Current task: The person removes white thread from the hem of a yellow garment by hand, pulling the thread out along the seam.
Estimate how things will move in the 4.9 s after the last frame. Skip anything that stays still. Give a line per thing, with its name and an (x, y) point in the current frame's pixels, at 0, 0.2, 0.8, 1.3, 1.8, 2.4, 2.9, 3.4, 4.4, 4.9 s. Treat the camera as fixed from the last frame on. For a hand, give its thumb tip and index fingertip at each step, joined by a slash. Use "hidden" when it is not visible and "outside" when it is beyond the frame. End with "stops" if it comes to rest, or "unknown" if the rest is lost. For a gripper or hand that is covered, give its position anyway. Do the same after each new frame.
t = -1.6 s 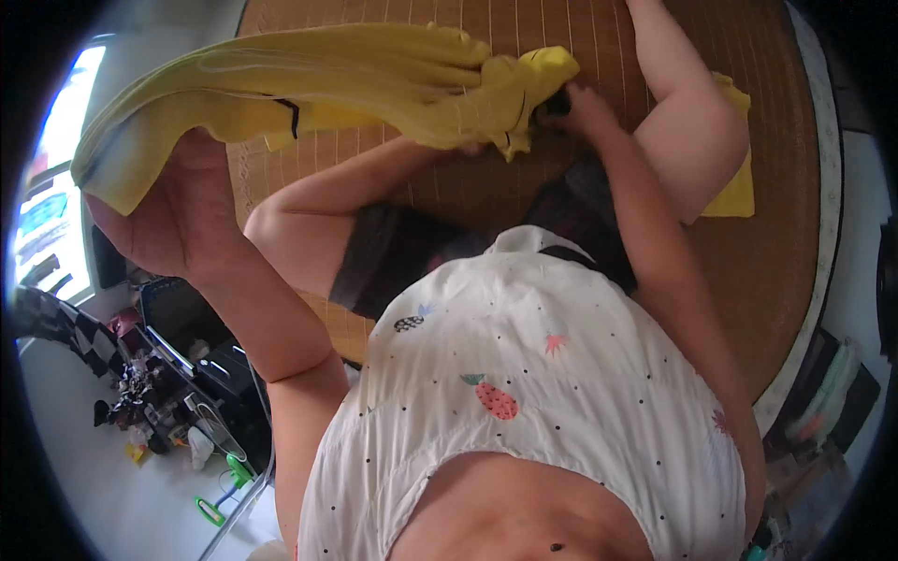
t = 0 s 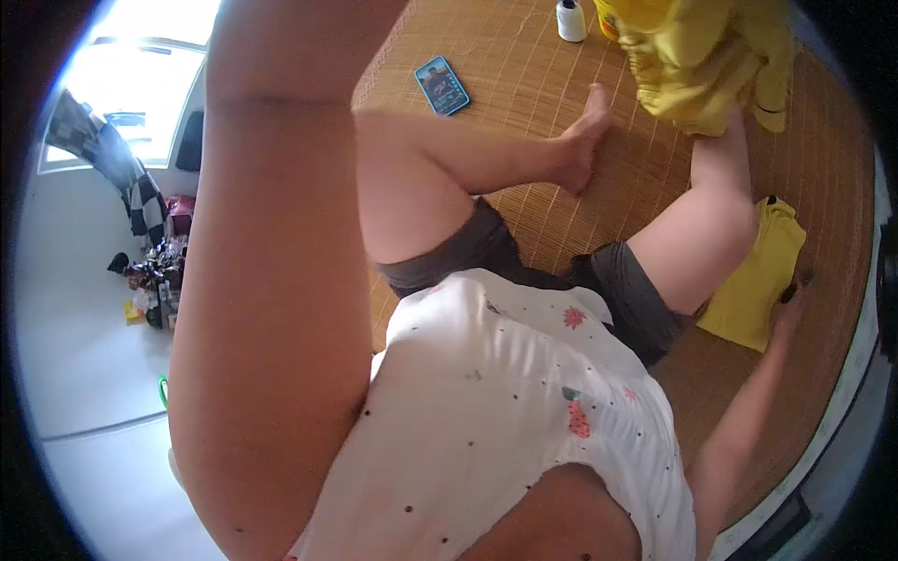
yellow garment with dark stripe: hidden (730, 63) (664, 25) (551, 42) (515, 58) (458, 153) (501, 165) (531, 169) (545, 173) (521, 158)
black scissors: hidden (787, 295) (772, 308) (773, 319) stops
white thread with needle: hidden hidden hidden hidden (693, 198) (693, 198) (693, 198) (693, 198) (693, 198) (642, 233)

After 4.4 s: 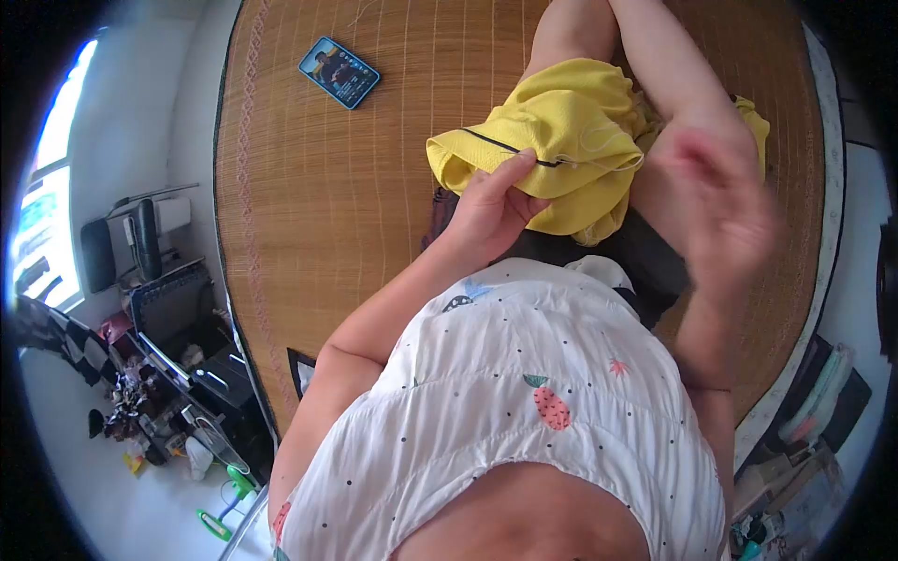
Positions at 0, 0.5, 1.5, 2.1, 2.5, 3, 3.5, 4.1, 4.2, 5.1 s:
yellow garment with dark stripe: (561, 147) (527, 137) (537, 146) (534, 139) (528, 138) (500, 129) (534, 137) (542, 138) (543, 136) (521, 124)
white thread with needle: (578, 161) (567, 151) (589, 145) (695, 217) (569, 155) (591, 126) (638, 94) (686, 191) (687, 198) (512, 162)
left hand: (524, 153)/(537, 137) (542, 159)/(536, 140) (523, 133)/(520, 129) (516, 135)/(515, 130) (490, 147)/(491, 139) (476, 138)/(482, 126) (476, 138)/(478, 129) (491, 151)/(486, 138) (494, 149)/(489, 138) (470, 154)/(477, 137)
right hand: (680, 163)/(684, 134) (551, 160)/(556, 147) (684, 110)/(676, 115) unknown

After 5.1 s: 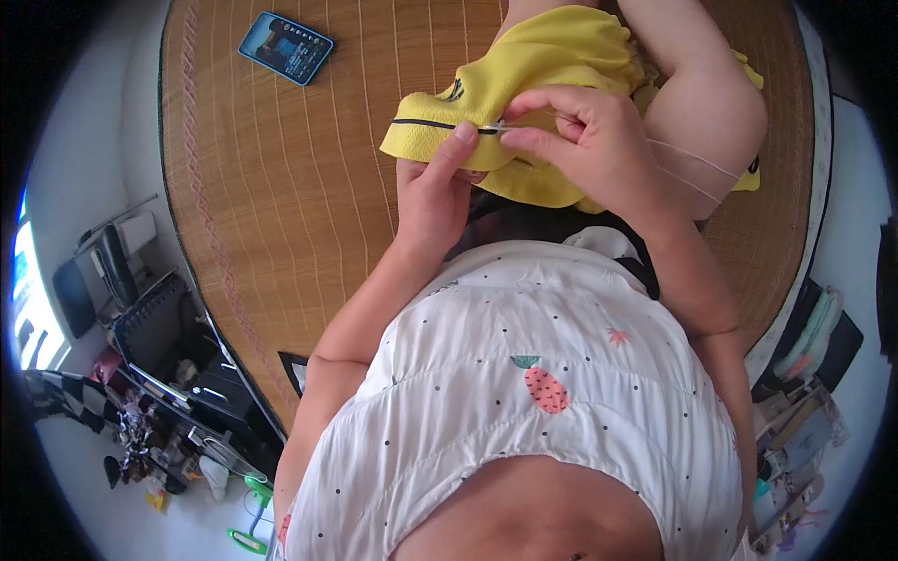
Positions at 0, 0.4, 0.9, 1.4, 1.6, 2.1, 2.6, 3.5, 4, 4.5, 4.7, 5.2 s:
yellow garment with dark stripe: (526, 87) (519, 103) (525, 108) (515, 96) (516, 97) (526, 110) (522, 110) (507, 101) stops
white thread with needle: (505, 128) (535, 109) (560, 146) (505, 119) (510, 119) (536, 116) (527, 120) (516, 128) (512, 138) stops
left hand: (462, 126)/(466, 104) (454, 127)/(456, 105) (458, 124)/(460, 99) (466, 128)/(471, 108) (467, 124)/(473, 110) (457, 130)/(458, 105) (455, 129)/(462, 106) (435, 166)/(436, 170) (493, 147)/(497, 130) stops
right hand: (516, 142)/(523, 117) (572, 112)/(581, 104) (638, 165)/(640, 147) (521, 130)/(524, 120) (526, 128)/(539, 127) (579, 113)/(580, 116) (553, 135)/(555, 101) (529, 140)/(523, 142) (522, 141)/(519, 147) (516, 143)/(520, 146) (521, 131)/(517, 132) (520, 132)/(513, 137)

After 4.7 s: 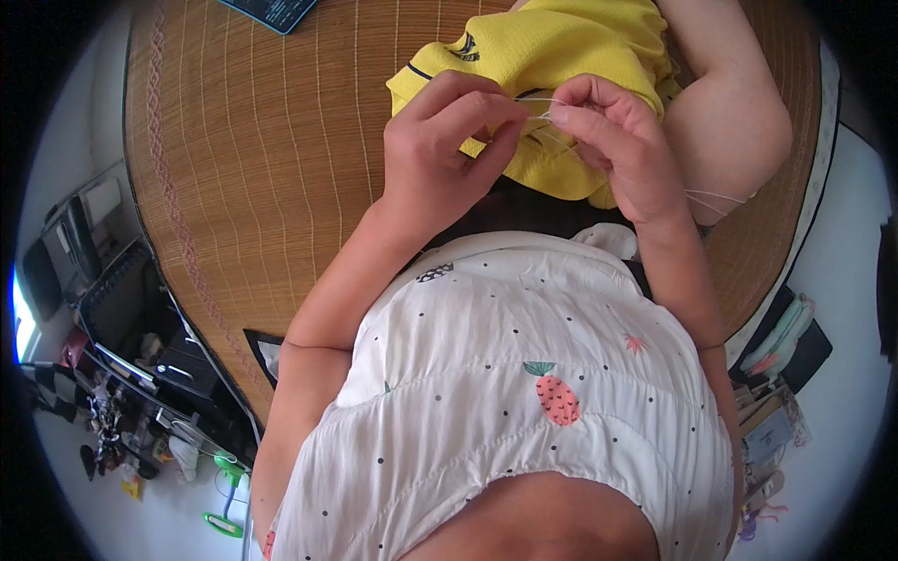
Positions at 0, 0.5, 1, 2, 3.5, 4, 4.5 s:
yellow garment with dark stripe: (547, 70) (547, 70) (547, 70) (547, 70) (547, 70) (546, 96) (547, 93)
white thread with needle: (540, 114) (540, 113) (523, 111) (527, 118) (554, 122) (591, 112) (583, 93)
left hand: (513, 125)/(522, 110) (521, 126)/(528, 109) (500, 126)/(496, 106) (507, 139)/(499, 110) (460, 131)/(460, 142) (443, 118)/(464, 132) (429, 89)/(460, 99)
right hand: (559, 113)/(552, 113) (559, 114)/(547, 118) (542, 118)/(538, 122) (547, 124)/(539, 128) (595, 136)/(582, 141) (686, 156)/(666, 141) (640, 152)/(634, 131)

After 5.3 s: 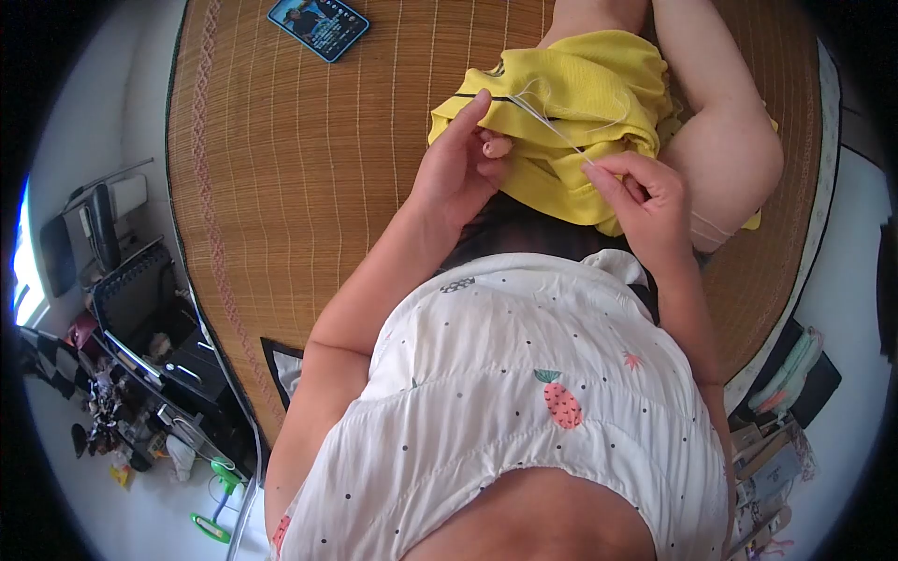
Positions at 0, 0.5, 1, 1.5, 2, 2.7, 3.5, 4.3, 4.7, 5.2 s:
yellow garment with dark stripe: (561, 119) (569, 135) (570, 129) (578, 130) (581, 129) (623, 129) (603, 119) stops
white thread with needle: (550, 123) (653, 200) (702, 185) (684, 127) (711, 178) (724, 180) (652, 141) (646, 138) (645, 137) (638, 134)
left hand: (485, 100)/(494, 110) (515, 116)/(513, 125) (496, 105)/(496, 111) (482, 92)/(514, 88) (514, 100)/(546, 104) (636, 129)/(627, 115) (618, 124)/(613, 111) (618, 120)/(613, 108) (620, 124)/(610, 110) (628, 131)/(615, 106)
right hand: (596, 174)/(599, 177) (731, 278)/(719, 276) (872, 322)/(877, 312) (748, 191)/(760, 165) (632, 148)/(645, 126) (710, 192)/(722, 187) (674, 151)/(670, 136) (664, 147)/(660, 136) (662, 149)/(660, 137) (652, 143)/(653, 137)

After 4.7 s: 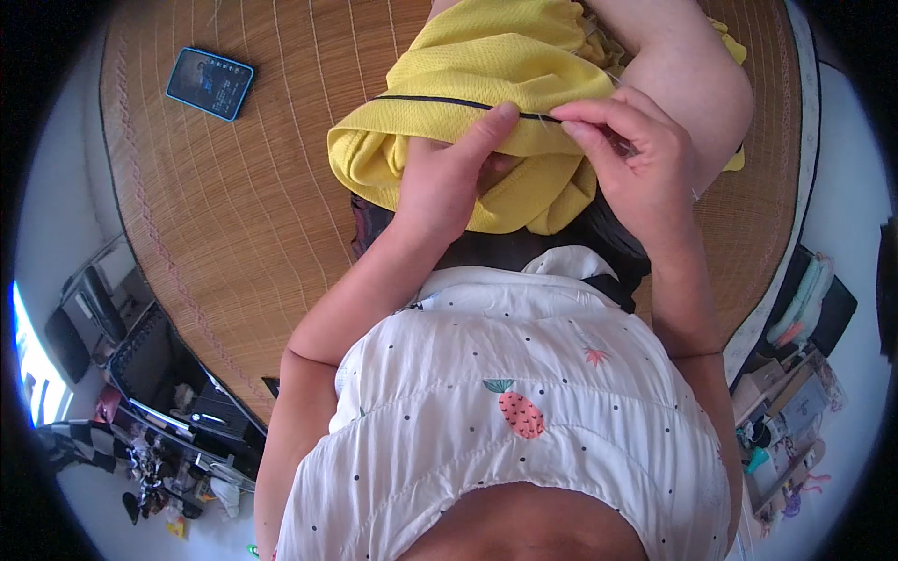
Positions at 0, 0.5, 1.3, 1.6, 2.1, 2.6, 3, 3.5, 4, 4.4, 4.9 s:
yellow garment with dark stripe: (483, 109) (481, 108) (468, 102) (451, 109) (450, 110) (473, 108) (469, 106) (474, 102) (474, 97) (472, 98) (464, 102)
white thread with needle: (547, 118) (537, 118) (528, 115) (523, 116) (525, 117) (518, 110) (504, 109) (502, 107) (500, 105) (499, 108) (508, 117)
left hand: (509, 112)/(501, 93) (519, 120)/(497, 91) (505, 118)/(490, 94) (496, 117)/(483, 89) (493, 116)/(480, 89) (445, 94)/(456, 90) (444, 94)/(452, 90) (445, 95)/(453, 88) (463, 104)/(462, 102) (471, 107)/(468, 106) (462, 103)/(467, 96)
right hand: (575, 127)/(569, 112) (558, 124)/(558, 115) (548, 119)/(544, 110) (549, 120)/(547, 107) (549, 122)/(550, 115) (547, 120)/(547, 106) (528, 113)/(525, 99) (523, 109)/(524, 99) (523, 108)/(525, 102) (520, 111)/(524, 106) (523, 118)/(525, 114)

